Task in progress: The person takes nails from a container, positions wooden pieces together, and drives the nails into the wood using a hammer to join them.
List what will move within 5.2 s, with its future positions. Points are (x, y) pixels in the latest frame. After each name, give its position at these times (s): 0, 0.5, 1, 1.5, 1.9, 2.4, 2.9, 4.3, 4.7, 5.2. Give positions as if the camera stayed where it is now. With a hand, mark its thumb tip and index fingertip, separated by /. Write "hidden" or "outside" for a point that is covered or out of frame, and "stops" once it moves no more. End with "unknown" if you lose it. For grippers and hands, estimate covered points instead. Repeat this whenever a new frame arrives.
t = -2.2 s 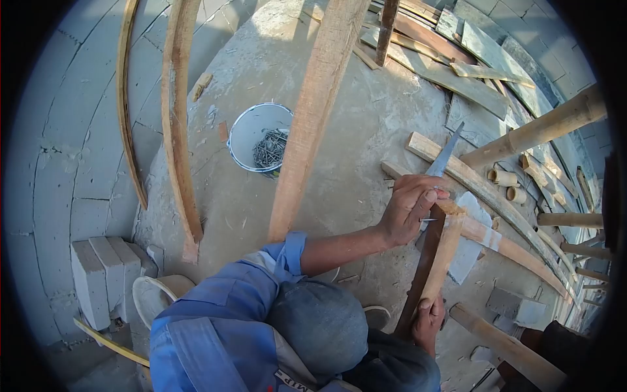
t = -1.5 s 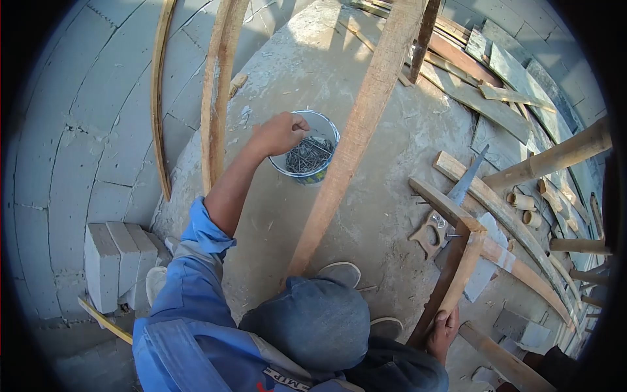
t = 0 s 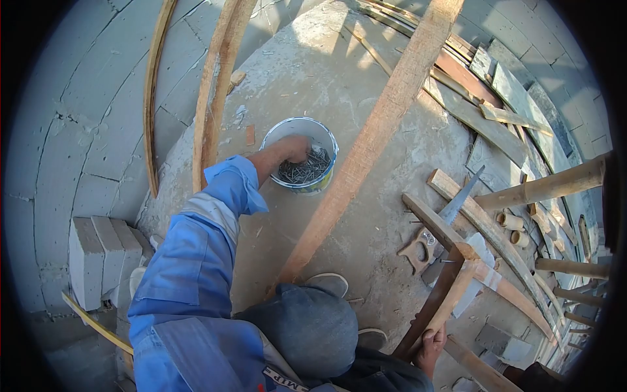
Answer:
left hand: (301, 160)/(304, 156) (302, 158)/(307, 155) (298, 158)/(304, 156) (301, 138)/(303, 137) (300, 145)/(302, 145) (298, 151)/(305, 150) (310, 160)/(321, 155) (317, 145)/(314, 148) (307, 161)/(312, 159) (300, 161)/(308, 161)

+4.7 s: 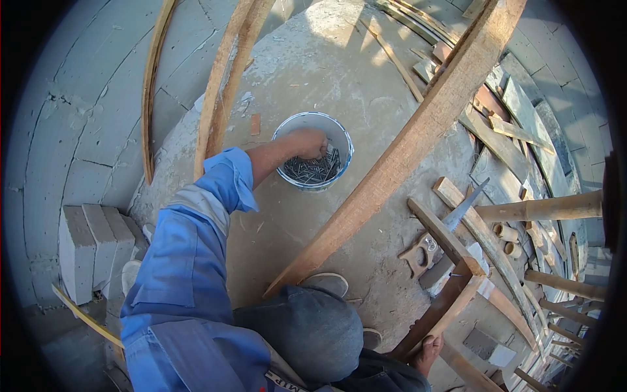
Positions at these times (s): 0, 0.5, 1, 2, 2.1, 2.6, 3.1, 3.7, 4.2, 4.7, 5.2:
L-shaped joined wooden pieces: (460, 290) (462, 289) (464, 288) (466, 294) (466, 294) (470, 310) (458, 317) (469, 314) (462, 309) (454, 298) (459, 297)
steel nail: hidden hidden hidden hidden (326, 148) (436, 201) (474, 282) (450, 187) hidden hidden hidden
left hand: (316, 158)/(321, 155) (309, 156)/(316, 157) (322, 147)/(322, 144) (324, 157)/(322, 154) (326, 153)/(323, 153) (433, 201)/(438, 179) (473, 286)/(481, 282) (462, 183)/(459, 158) (312, 148)/(315, 145) (301, 152)/(301, 148) (377, 179)/(376, 167)
right hand: (432, 339)/(430, 320) (433, 339)/(429, 322) (433, 340)/(429, 321) (432, 340)/(428, 322) (431, 339)/(428, 321) (422, 340)/(425, 314) (423, 341)/(429, 314) (427, 341)/(426, 313) (432, 344)/(417, 318) (442, 333)/(430, 320) (404, 347)/(410, 356)

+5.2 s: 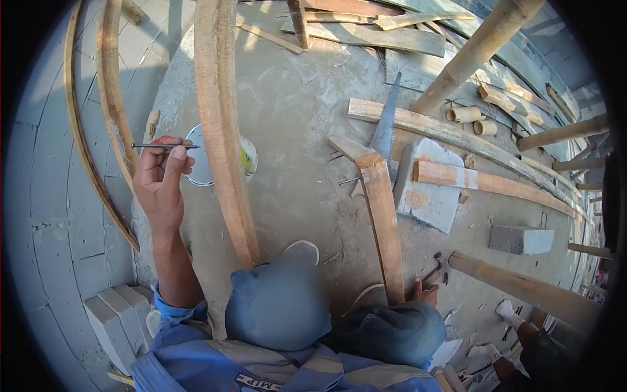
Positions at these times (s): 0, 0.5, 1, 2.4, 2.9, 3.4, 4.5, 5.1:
L-shaped joined wooden pieces: (380, 201) (388, 224) (389, 228) (389, 231) (388, 208) stops
claw hammer: (435, 269) (443, 271) (479, 241) (469, 241) (525, 343) (550, 328) outside (441, 231)
steel nail: (167, 146) (374, 166) (388, 172) (394, 183) (395, 168) (395, 171) (390, 174) (390, 174)
left hand: (184, 149)/(184, 141) (373, 179)/(380, 169) (372, 180)/(384, 171) (373, 185)/(386, 170) (377, 132)/(388, 154) (376, 143)/(385, 158) (377, 144)/(384, 155) (375, 146)/(389, 135)
right hand: (418, 281)/(432, 288) (430, 280)/(435, 281) (457, 272)/(464, 258) (451, 272)/(466, 251) (485, 361)/(520, 320) (510, 363)/(534, 308) (486, 381)/(505, 342) (427, 258)/(430, 244)

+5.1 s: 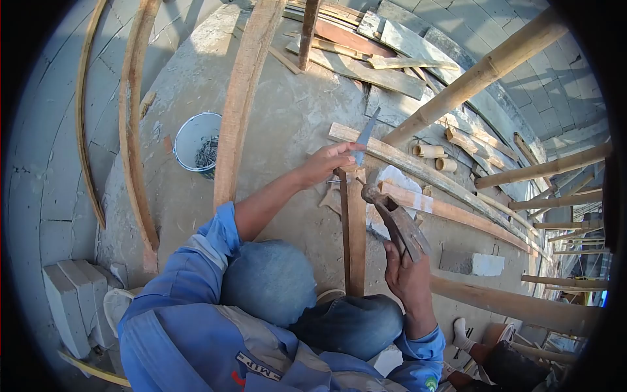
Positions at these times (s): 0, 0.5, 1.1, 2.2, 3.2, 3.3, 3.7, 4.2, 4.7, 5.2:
claw hammer: (400, 227) (447, 288) (455, 246) (381, 206) (380, 208) (380, 208) (380, 207) (383, 207) (394, 226) (485, 324)
left hand: (354, 160)/(365, 154) (355, 160)/(360, 167) (358, 154)/(363, 166) (352, 158)/(359, 168) (342, 182)/(357, 167) (341, 189)/(358, 167) (339, 208)/(358, 167) (356, 202)/(355, 168) (354, 201)/(353, 169) (355, 208)/(355, 169)
right hand: (388, 246)/(391, 235) (406, 281)/(414, 263) (431, 260)/(431, 240) (347, 234)/(370, 220) (349, 232)/(368, 221) (349, 234)/(369, 223) (351, 232)/(368, 220) (357, 229)/(374, 223) (386, 249)/(394, 232) (453, 323)/(470, 285)

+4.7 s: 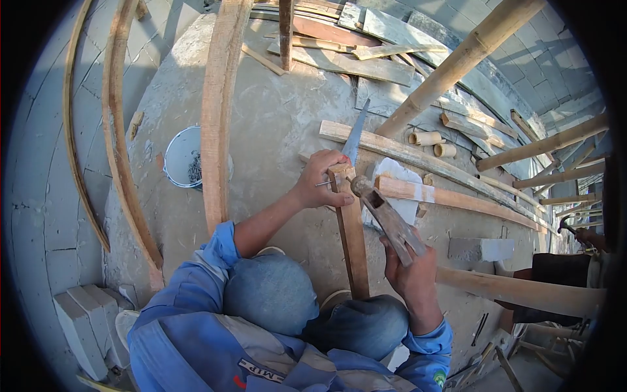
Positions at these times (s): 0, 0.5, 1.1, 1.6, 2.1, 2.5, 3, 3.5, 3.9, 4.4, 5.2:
claw hammer: (392, 225) (491, 333) (472, 276) (395, 219) (397, 218) (447, 232) (384, 206) stops
left hand: (348, 202)/(344, 168) (349, 209)/(345, 168) (346, 210)/(343, 151) (346, 209)/(345, 161) (349, 207)/(348, 162) (347, 209)/(347, 162) (335, 194)/(348, 159) (302, 160)/(316, 138) (315, 172)/(329, 148) (335, 184)/(349, 161) (343, 177)/(332, 158)
right hand: (386, 250)/(392, 231) (456, 332)/(474, 291) (430, 284)/(441, 251) (388, 239)/(389, 220) (385, 241)/(396, 227) (423, 248)/(422, 237) (356, 231)/(371, 219) (356, 232)/(370, 223) (356, 230)/(369, 221) (358, 230)/(368, 218) (363, 226)/(369, 218)

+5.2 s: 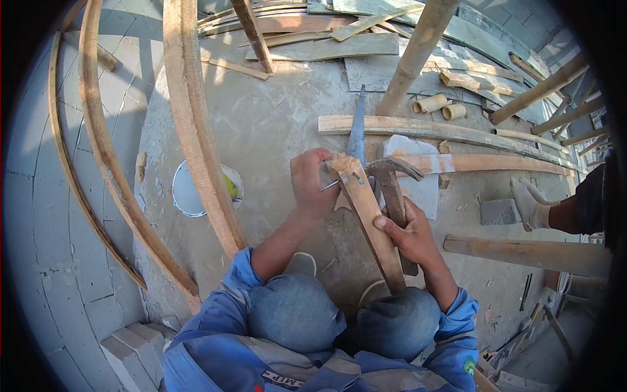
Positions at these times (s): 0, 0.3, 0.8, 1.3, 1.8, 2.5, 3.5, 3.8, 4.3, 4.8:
L-shaped joined wooden pieces: (363, 202) (366, 204) (359, 203) (360, 202) (360, 200) (357, 197) stops
claw hammer: (391, 191) (392, 192) (385, 192) (387, 191) (387, 190) (498, 245) (412, 190) (426, 198) (420, 203) (519, 302)
left hand: (345, 170)/(327, 154) (352, 173)/(335, 161) (346, 171)/(328, 163) (339, 195)/(328, 161) (367, 214)/(327, 163) (368, 203)/(329, 160) stops
right hand: (376, 221)/(382, 209) (377, 222)/(384, 212) (370, 219)/(378, 212) (372, 218)/(380, 210) (372, 218)/(380, 208) (465, 263)/(473, 219) (402, 219)/(406, 203) (409, 227)/(413, 201) (407, 230)/(411, 217) (494, 322)/(501, 261)

